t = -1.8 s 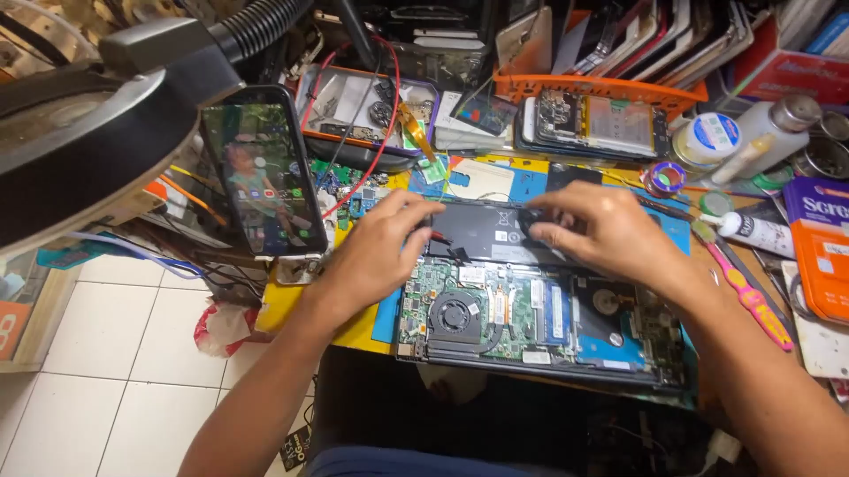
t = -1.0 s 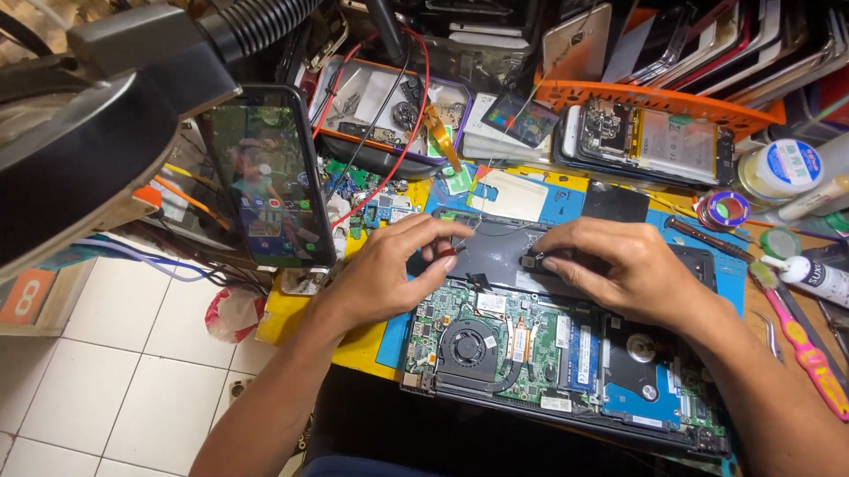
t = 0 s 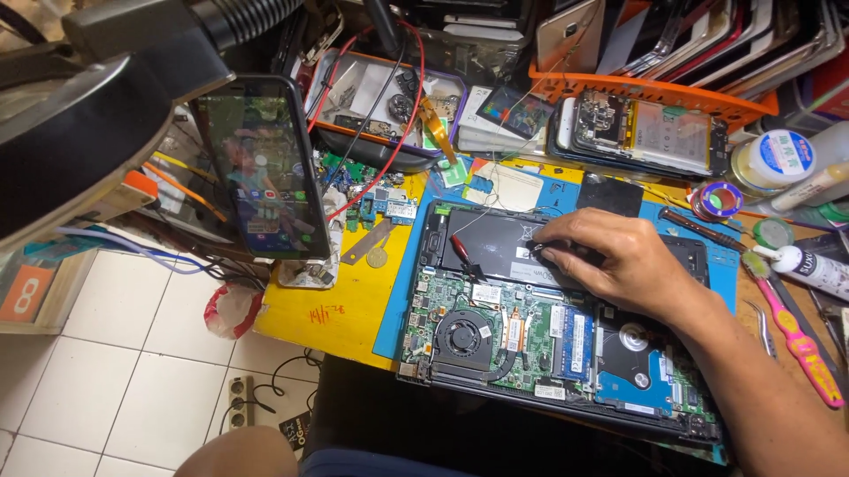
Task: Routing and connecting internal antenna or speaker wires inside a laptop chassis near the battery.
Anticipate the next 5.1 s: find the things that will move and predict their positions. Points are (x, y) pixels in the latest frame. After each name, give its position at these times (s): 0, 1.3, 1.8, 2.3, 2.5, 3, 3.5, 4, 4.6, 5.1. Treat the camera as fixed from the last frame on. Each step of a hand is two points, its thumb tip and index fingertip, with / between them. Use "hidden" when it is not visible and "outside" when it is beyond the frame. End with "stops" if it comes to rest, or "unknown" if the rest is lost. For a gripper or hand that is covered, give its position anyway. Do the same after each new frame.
red and black battery cable with connector: (466, 258) (472, 247) (468, 224) (467, 215) (465, 214) (467, 231) (470, 248) (472, 264) stops
small black component with thin wires: (537, 246) (498, 262) (487, 264) stops
left hand: outside (463, 233)/(469, 228) (467, 232)/(466, 224) (475, 225)/(477, 216) (468, 225)/(475, 207) (452, 254)/(456, 242) (454, 246)/(464, 235) (472, 261)/(469, 255) stops
right hand: (547, 254)/(537, 242) (520, 288)/(502, 275) (520, 309)/(490, 268) (515, 305)/(485, 263) (513, 302)/(484, 266) (512, 296)/(491, 276) (513, 296)/(483, 261) (512, 296)/(493, 280) (511, 297)/(488, 273) (511, 299)/(496, 285)

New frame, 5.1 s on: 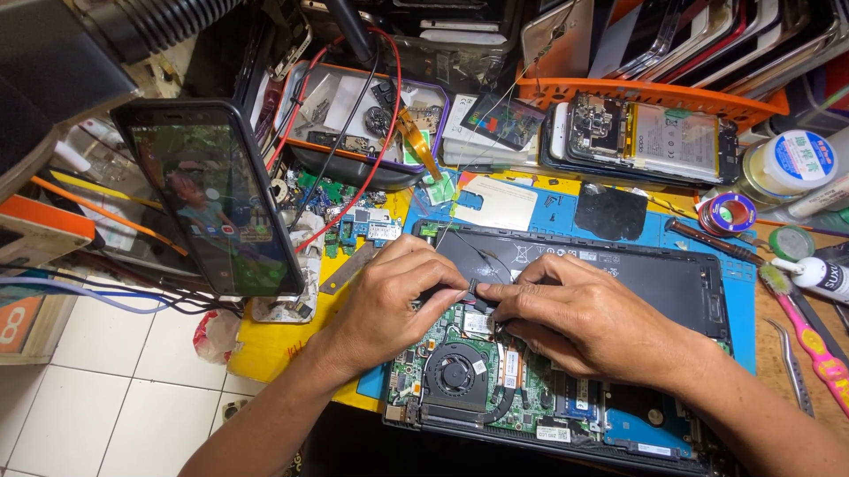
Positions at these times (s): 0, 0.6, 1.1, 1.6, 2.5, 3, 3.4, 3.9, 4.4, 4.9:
small black component with thin wires: (480, 291) (479, 294) (480, 295) (488, 290) (493, 296) (527, 263) (509, 276) (493, 291) (483, 291) (483, 292)
right hand: (510, 334)/(493, 317) (511, 336)/(483, 307) (510, 337)/(488, 314) (513, 326)/(496, 309) (519, 307)/(501, 284) (540, 262)/(535, 246) (525, 285)/(516, 263) (514, 307)/(500, 288) (509, 302)/(489, 285) (509, 301)/(487, 283)

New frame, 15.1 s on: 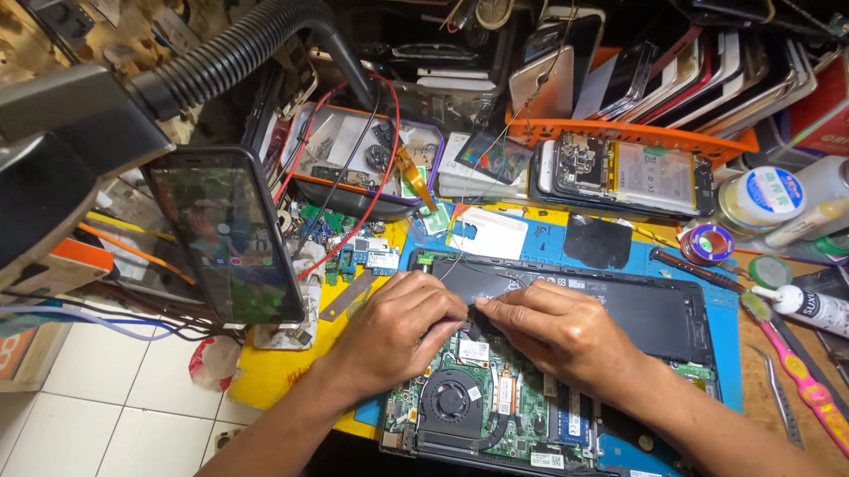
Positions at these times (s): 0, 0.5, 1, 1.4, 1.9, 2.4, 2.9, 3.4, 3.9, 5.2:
small black component with thin wires: (479, 315) (476, 321) (476, 323) (476, 323) (479, 321) (478, 320) (478, 321) (480, 318) (502, 303) (498, 310)
left hand: (459, 325)/(460, 316) (460, 321)/(460, 316) (460, 321)/(460, 315) (461, 321)/(460, 315) (460, 321)/(460, 316) (459, 321)/(459, 316) (455, 318)/(458, 316) (454, 318)/(458, 314) (456, 290)/(467, 272) (446, 317)/(453, 308)
right hand: (502, 326)/(478, 303) (501, 330)/(478, 314) (501, 331)/(478, 313) (501, 330)/(478, 313) (501, 328)/(477, 309) (501, 328)/(479, 310) (501, 328)/(479, 311) (503, 326)/(485, 305) (509, 314)/(501, 294) (510, 312)/(495, 302)

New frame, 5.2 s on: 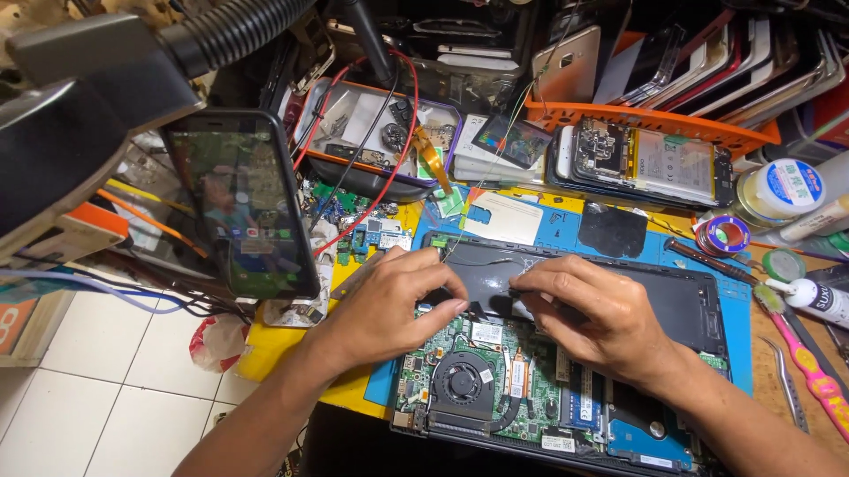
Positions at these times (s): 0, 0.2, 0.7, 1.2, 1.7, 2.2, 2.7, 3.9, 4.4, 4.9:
small black component with thin wires: (515, 294) (506, 304) (498, 305) (494, 304) (487, 294) (491, 303) (504, 301) hidden hidden hidden
left hand: (462, 301)/(467, 292) (478, 297)/(479, 293) (475, 294)/(482, 291) (477, 305)/(470, 297) (477, 304)/(474, 290) (481, 313)/(472, 301) (476, 311)/(452, 303) (465, 334)/(467, 326) stops
right hand: (526, 297)/(512, 286) (526, 307)/(511, 297) (518, 309)/(501, 305) (508, 319)/(497, 301) (502, 304)/(491, 291) (503, 312)/(497, 299) (515, 303)/(510, 288) (503, 333)/(488, 317) (496, 336)/(482, 318) (496, 335)/(484, 320)

